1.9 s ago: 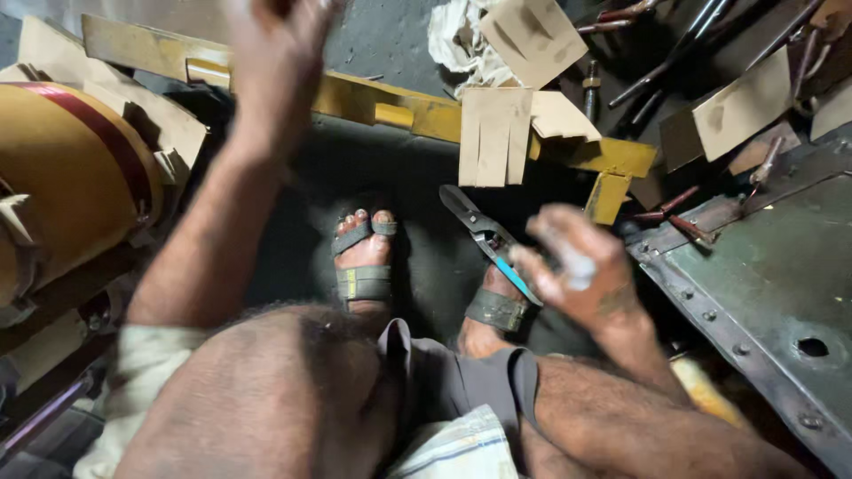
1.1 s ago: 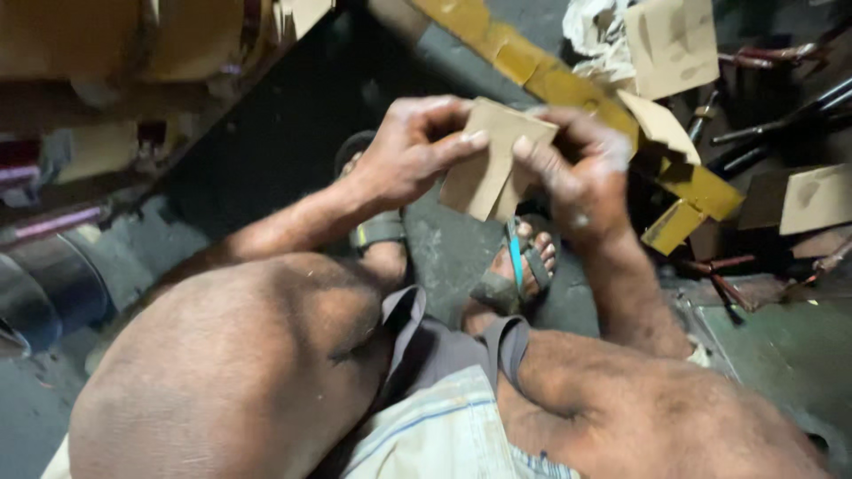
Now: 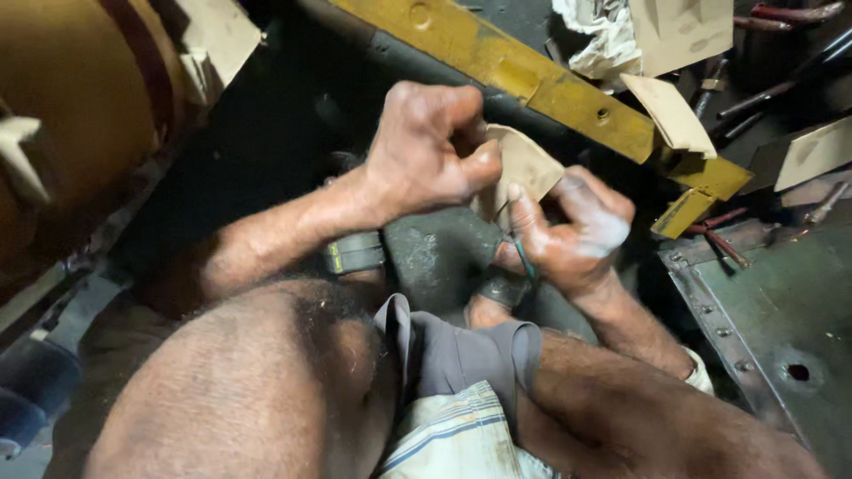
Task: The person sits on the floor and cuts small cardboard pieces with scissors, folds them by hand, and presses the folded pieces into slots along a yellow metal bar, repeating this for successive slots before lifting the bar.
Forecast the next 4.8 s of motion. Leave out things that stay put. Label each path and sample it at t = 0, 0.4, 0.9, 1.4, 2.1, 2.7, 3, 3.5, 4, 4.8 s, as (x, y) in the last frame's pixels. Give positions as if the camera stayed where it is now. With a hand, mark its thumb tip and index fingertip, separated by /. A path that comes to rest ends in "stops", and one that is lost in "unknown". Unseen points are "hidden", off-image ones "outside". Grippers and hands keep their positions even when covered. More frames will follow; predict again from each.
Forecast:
slit cardboard piece: (519, 169) (519, 196) (525, 208) (505, 202) (585, 166) (604, 190) (618, 167) (584, 197) (529, 207) (485, 172)
left hand: (487, 147)/(458, 141) (493, 169)/(480, 171) (528, 197)/(520, 189) (494, 141)/(515, 112) (514, 187)/(504, 173) (535, 198)/(511, 193) (536, 203)/(518, 193) (512, 245)/(526, 213) (493, 244)/(511, 213) (467, 211)/(476, 187)
right hand: (518, 190)/(534, 178) (528, 200)/(528, 185) (521, 229)/(528, 221) (514, 235)/(524, 175) (548, 225)/(553, 208) (550, 237)/(574, 215) (554, 219)/(561, 198) (540, 235)/(550, 218) (512, 249)/(514, 218) (488, 220)/(510, 192)

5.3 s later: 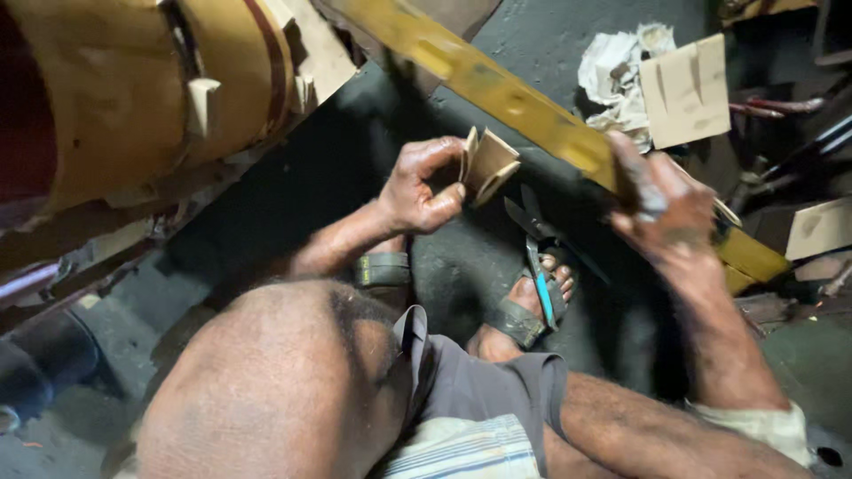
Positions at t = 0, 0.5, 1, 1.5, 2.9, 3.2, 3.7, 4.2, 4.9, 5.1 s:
slit cardboard piece: (489, 164) (439, 93) (441, 72) (452, 95) (444, 93) (451, 66) (462, 47) stops
left hand: (458, 188)/(466, 160) (420, 103)/(431, 68) (446, 77)/(463, 42) (457, 90)/(485, 71) (421, 67)/outside (430, 65)/outside (436, 63)/outside (431, 55)/outside (431, 54)/outside (433, 58)/outside
right hand: (614, 206)/(616, 134) (648, 208)/(654, 138) (648, 204)/(651, 133) (643, 205)/(652, 131) (448, 131)/(443, 113) (459, 112)/(453, 71) (447, 83)/(475, 29) (472, 108)/outside (477, 97)/outside (462, 105)/outside

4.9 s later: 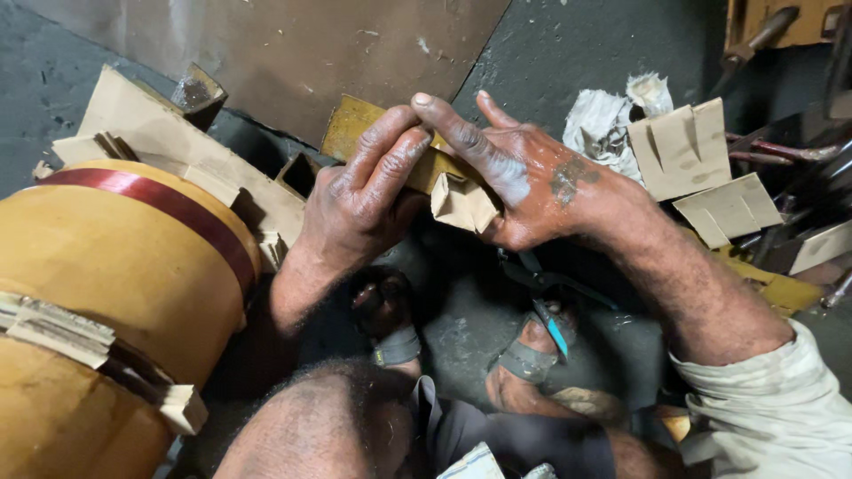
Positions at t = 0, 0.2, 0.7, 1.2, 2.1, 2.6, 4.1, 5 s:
slit cardboard piece: (463, 202) (463, 204) (464, 199) (475, 186) (469, 192) (493, 176) (483, 202) (474, 190)
left hand: (421, 195)/(422, 136) (423, 194)/(421, 135) (425, 189)/(421, 127) (430, 216)/(395, 160) (454, 198)/(443, 183) (449, 155)/(413, 153) (495, 213)/(463, 155) (464, 188)/(461, 151)
right hand: (476, 223)/(430, 93) (465, 246)/(428, 103) (463, 253)/(421, 88) (492, 211)/(428, 76) (500, 204)/(437, 95) (506, 192)/(451, 75) (502, 221)/(460, 83) (495, 227)/(453, 110)

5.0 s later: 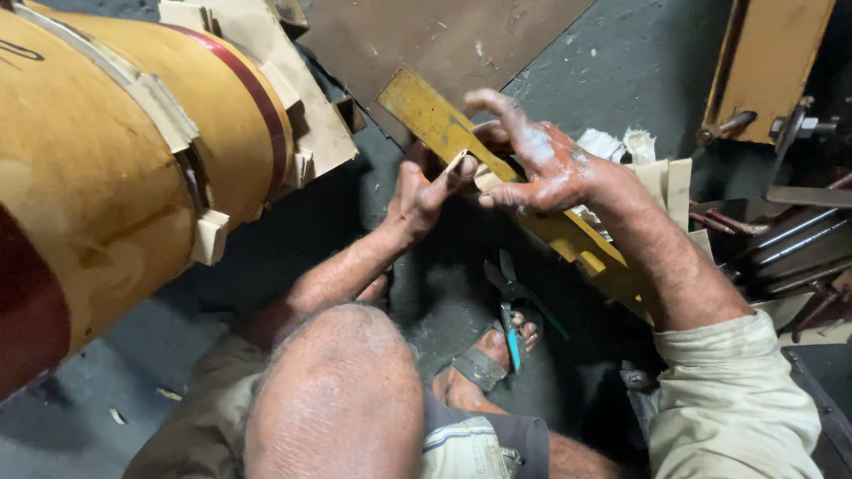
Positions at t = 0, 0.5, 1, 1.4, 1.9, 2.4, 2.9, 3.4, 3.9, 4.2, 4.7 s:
slit cardboard piece: (475, 173) (475, 173) (467, 157) (458, 173) (432, 179) (428, 184) (448, 338) (511, 401) (485, 388) (484, 379) (474, 373)
left hand: (469, 165)/(472, 143) (470, 164)/(471, 147) (461, 140)/(470, 148) (447, 141)/(457, 165) (410, 159)/(415, 180) (416, 164)/(403, 158) (398, 282)/(415, 270) (497, 345)/(511, 354) (471, 367)/(477, 351) (494, 339)/(482, 342) (511, 304)/(497, 319)
right hand: (485, 208)/(477, 101) (491, 205)/(481, 137) (483, 200)/(467, 134) (465, 207)/(447, 138) (434, 218)/(419, 137) (447, 212)/(451, 201) (505, 327)/(516, 319) (564, 385)/(590, 372) (539, 387)/(552, 364) (563, 361)/(549, 350) (529, 422)/(501, 373)

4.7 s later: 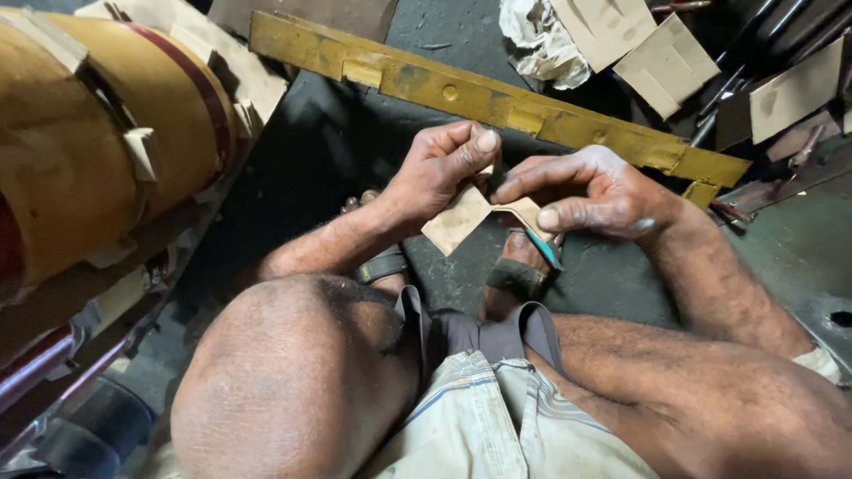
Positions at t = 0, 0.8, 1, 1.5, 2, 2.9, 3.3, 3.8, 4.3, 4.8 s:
slit cardboard piece: (479, 216) (479, 191) (490, 163) (500, 157) (505, 140) (421, 154) (356, 88) (355, 82) (353, 59) (356, 71)
left hand: (489, 137)/(486, 164) (474, 114)/(504, 139) (470, 133)/(494, 110) (500, 192)/(484, 159) (495, 179)/(499, 153) (429, 167)/(417, 137) (376, 140)/(342, 103) (357, 132)/(347, 115) (355, 50)/(326, 32) (358, 57)/(358, 38)
right hand: (541, 227)/(503, 203) (524, 176)/(517, 172) (533, 162)/(521, 157) (514, 198)/(517, 190) (502, 169)/(510, 146) (452, 169)/(460, 141) (382, 126)/(387, 114) (388, 138)/(376, 113) (395, 95)/(374, 58) (387, 99)/(367, 61)

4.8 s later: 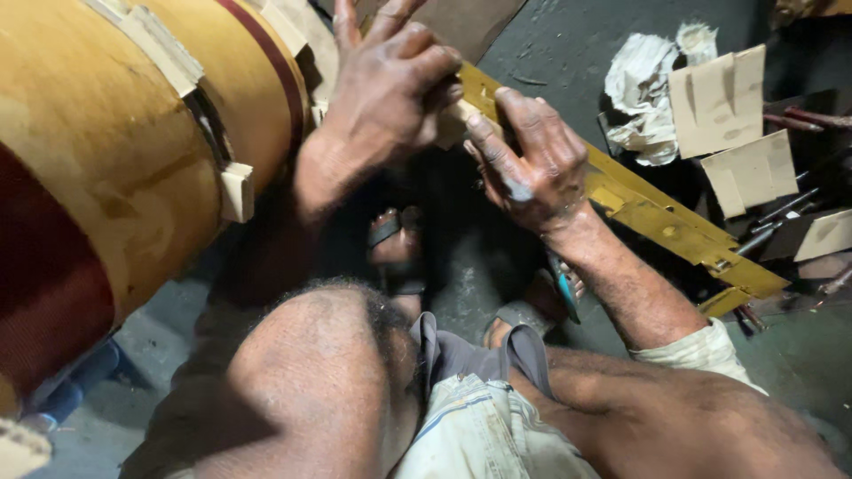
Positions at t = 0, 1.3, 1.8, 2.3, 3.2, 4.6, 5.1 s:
slit cardboard piece: (455, 122) (460, 142) stops
slit cardboard piece: (716, 102) (706, 101) (682, 230) (663, 239) (651, 240) (637, 271) (648, 240)
left hand: (449, 88)/(455, 69) (412, 78)/(394, 53) (581, 236)/(592, 215) (586, 255)/(580, 248) (580, 230)/(561, 222) (584, 271)/(561, 251) (578, 253)/(589, 203)
right hand: (469, 144)/(467, 111) (722, 126)/(759, 76) (683, 238)/(683, 225) (616, 267)/(606, 256) (598, 267)/(588, 259) (658, 260)/(665, 241) (692, 237)/(676, 227)

